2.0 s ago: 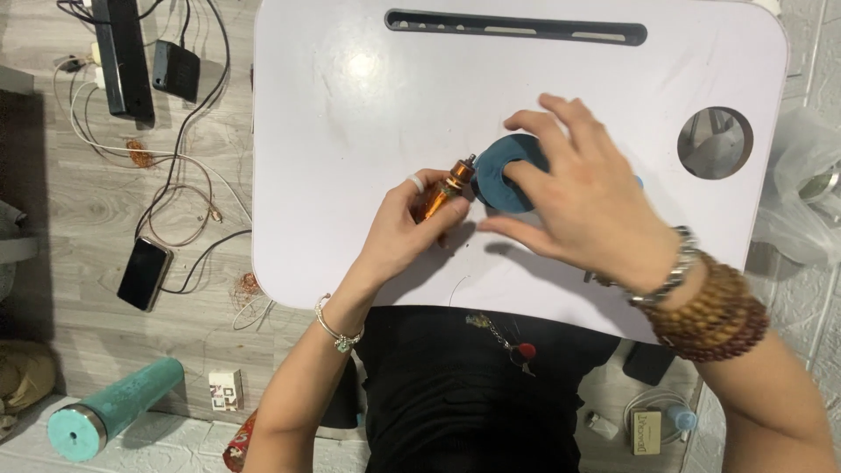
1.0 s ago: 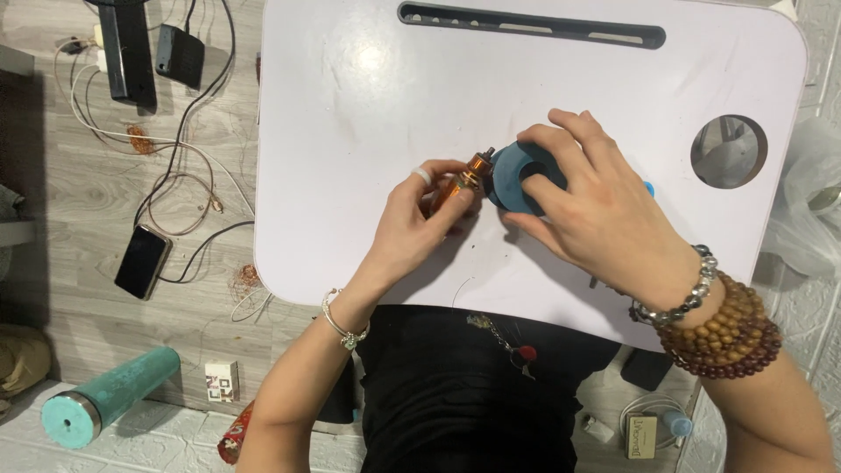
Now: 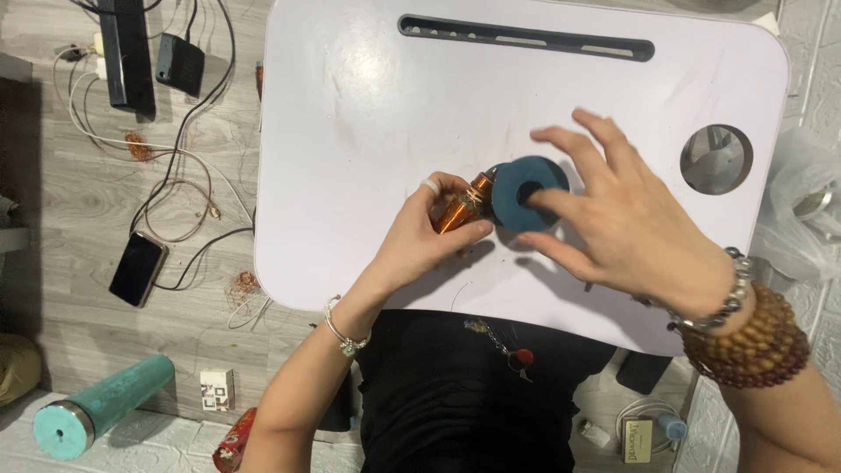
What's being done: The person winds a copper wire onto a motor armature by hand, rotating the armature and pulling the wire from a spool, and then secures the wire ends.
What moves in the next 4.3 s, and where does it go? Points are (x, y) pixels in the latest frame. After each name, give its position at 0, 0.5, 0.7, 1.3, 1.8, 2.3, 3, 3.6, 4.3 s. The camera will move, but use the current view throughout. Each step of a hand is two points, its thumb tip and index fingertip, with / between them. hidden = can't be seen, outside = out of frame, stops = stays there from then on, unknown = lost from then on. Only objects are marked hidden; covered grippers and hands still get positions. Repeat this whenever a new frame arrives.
copper-wound motor armature: (467, 204) (452, 193) (453, 194) (450, 191) (442, 192) (438, 194) (419, 189) (438, 195) (440, 200)
teal spool of copper wire: (528, 194) (527, 186) (530, 188) (526, 188) (518, 190) (518, 202) (510, 208) (535, 201) (523, 203)
left hand: (488, 227)/(470, 197) (462, 193)/(464, 198) (470, 207)/(456, 178) (454, 196)/(452, 180) (463, 210)/(447, 179) (458, 209)/(442, 183) (441, 202)/(424, 177) (446, 209)/(440, 182) (461, 219)/(444, 190)
right hand: (518, 250)/(541, 207) (518, 227)/(540, 197) (530, 230)/(543, 202) (523, 239)/(533, 202) (492, 247)/(529, 206) (504, 257)/(532, 214) (501, 254)/(520, 220) (577, 230)/(541, 202) (497, 238)/(543, 220)

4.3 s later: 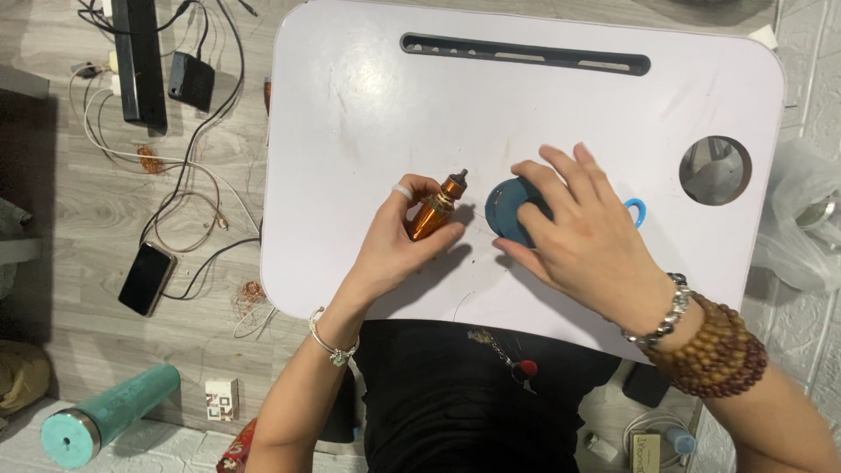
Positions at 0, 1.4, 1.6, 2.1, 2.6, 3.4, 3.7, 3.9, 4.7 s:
copper-wound motor armature: (439, 208) (445, 222) (446, 221) (406, 223) (347, 233) (354, 248) (371, 258) (379, 260) (379, 258)
teal spool of copper wire: (516, 210) (555, 206) (546, 204) (598, 136) (638, 126) (655, 109) stops
thin copper wire strand: hidden (494, 231) (493, 233) (495, 202) (490, 199) (394, 253) (409, 259) (425, 254) (447, 233)
left hand: (459, 227)/(442, 198) (459, 233)/(451, 206) (457, 234)/(453, 207) (421, 232)/(421, 209) (360, 244)/(364, 223) (374, 264)/(367, 222) (392, 280)/(381, 225) (396, 283)/(392, 231) (395, 282)/(386, 229)
right hand: (495, 245)/(540, 227) (540, 263)/(565, 235) (535, 236)/(551, 210) (579, 166)/(633, 155) (614, 183)/(672, 134) (400, 271)/(397, 242) (424, 266)/(422, 262) (449, 249)/(449, 249) (506, 202)/(508, 220)

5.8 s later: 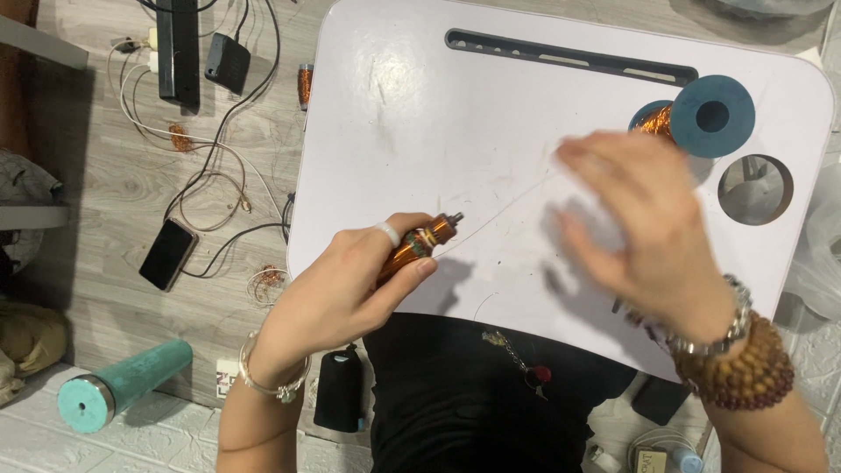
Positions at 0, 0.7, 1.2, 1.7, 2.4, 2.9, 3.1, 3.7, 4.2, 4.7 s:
copper-wound motor armature: (415, 246) (529, 193) (639, 148) (618, 142) (604, 173) (616, 170) (617, 197) (598, 180) (599, 187) (612, 224)
thin copper wire strand: (497, 217) (613, 192) (689, 151) (680, 180) (680, 182) hidden hidden hidden hidden hidden
left hand: (430, 264)/(435, 225) (542, 225)/(573, 182) (628, 156)/(694, 119) (594, 130)/(661, 111) (616, 202)/(663, 134) (619, 184)/(663, 151) (634, 205)/(676, 151) (615, 211)/(660, 154) (626, 211)/(654, 158) (630, 246)/(670, 206)
right hand: (550, 210)/(552, 163) (625, 191)/(623, 191) (706, 148)/(698, 147) (726, 186)/(713, 178) (698, 178)/(704, 171) (686, 155)/(676, 155) (687, 164)/(661, 156) (710, 144)/(699, 139) (689, 158)/(672, 144) (640, 167)/(626, 157)

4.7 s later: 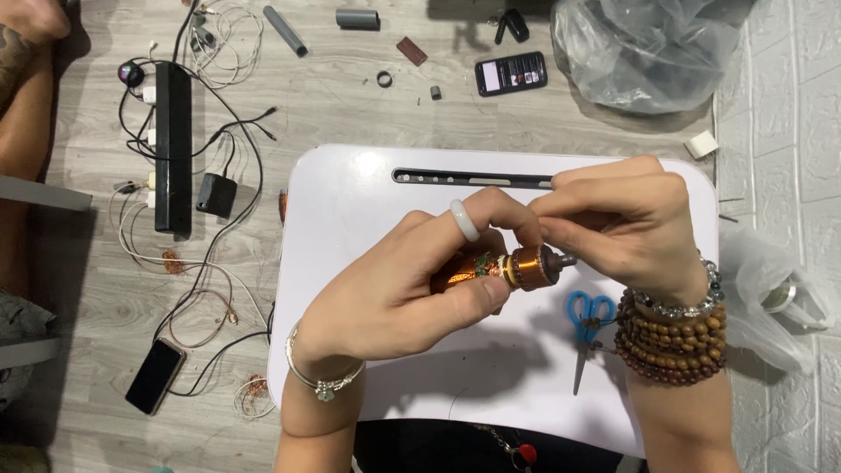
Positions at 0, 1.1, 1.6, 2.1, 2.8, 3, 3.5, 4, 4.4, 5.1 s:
copper-wound motor armature: (494, 269) (497, 241) (501, 275) (516, 296) (505, 231) (504, 228) (510, 246) (526, 251) (538, 240) (524, 235)
thin copper wire strand: hidden hidden hidden (528, 261) (541, 237) (540, 239) hidden hidden hidden hidden
left hand: (505, 283)/(530, 253) (499, 238)/(522, 219) (518, 304)/(543, 256) (526, 326)/(518, 256) (522, 257)/(510, 210) (524, 259)/(510, 206) (525, 276)/(518, 224) (526, 272)/(532, 228) (520, 246)/(537, 215) (537, 258)/(532, 207)
right hand: (529, 227)/(523, 220) (544, 227)/(544, 227) (547, 227)/(541, 224) (534, 241)/(537, 237) (564, 248)/(560, 249) (557, 254)/(549, 254) (556, 258)/(560, 253) (562, 257)/(561, 252) (563, 246)/(565, 241) (565, 235)/(568, 238)

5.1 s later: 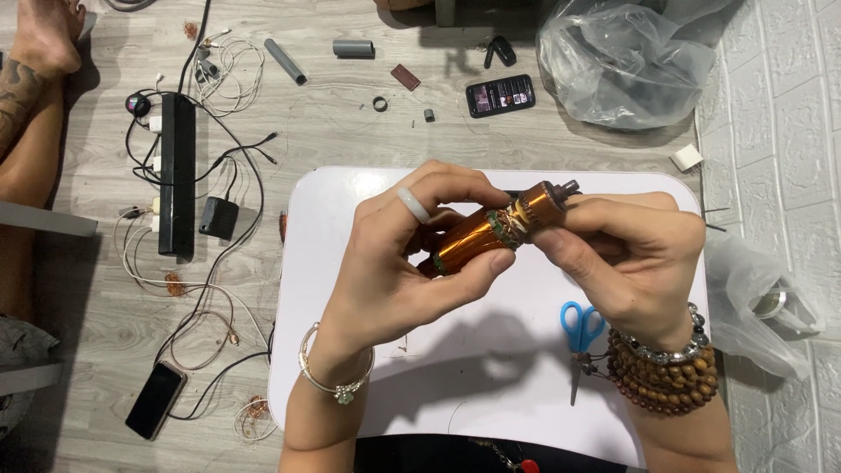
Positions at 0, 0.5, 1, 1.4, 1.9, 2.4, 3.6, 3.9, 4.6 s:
copper-wound motor armature: (497, 229) (499, 230) (496, 257) (504, 257) (504, 276) (485, 246) (481, 217) (480, 219) (477, 225)
left hand: (510, 250)/(502, 203) (506, 249)/(500, 206) (493, 270)/(502, 232) (491, 247)/(514, 230) (494, 269)/(514, 254) (470, 233)/(494, 223) (492, 230)/(493, 204) (491, 234)/(490, 202) (487, 243)/(489, 208)
right hand: (540, 232)/(544, 236) (539, 238)/(538, 235) (538, 242)/(530, 252) (540, 230)/(523, 240) (521, 236)/(519, 242) (538, 236)/(527, 238) (520, 233)/(522, 232) (530, 232)/(525, 236) (532, 241)/(527, 245)

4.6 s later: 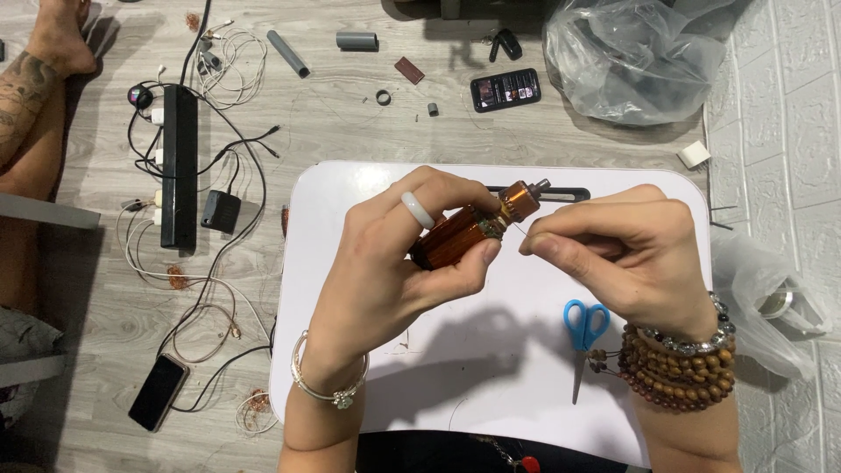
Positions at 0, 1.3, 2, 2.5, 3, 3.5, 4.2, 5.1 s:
copper-wound motor armature: (478, 223) (502, 270) (486, 256) (482, 225) (491, 235) (506, 241) (478, 291) (485, 220)
thin copper wire strand: (520, 231) hidden hidden (521, 226) hidden hidden (498, 274) (520, 225)
left hand: (488, 242)/(490, 206) (491, 262)/(505, 243) (498, 274)/(496, 250) (492, 244)/(488, 202) (501, 248)/(503, 221) (492, 239)/(505, 220) (494, 311)/(486, 271) (497, 238)/(491, 193)
right hand: (534, 239)/(529, 243) (546, 241)/(524, 241) (519, 248)/(520, 247) (533, 230)/(530, 235) (535, 241)/(535, 242) (546, 234)/(535, 233) (497, 263)/(497, 267) (530, 227)/(523, 233)

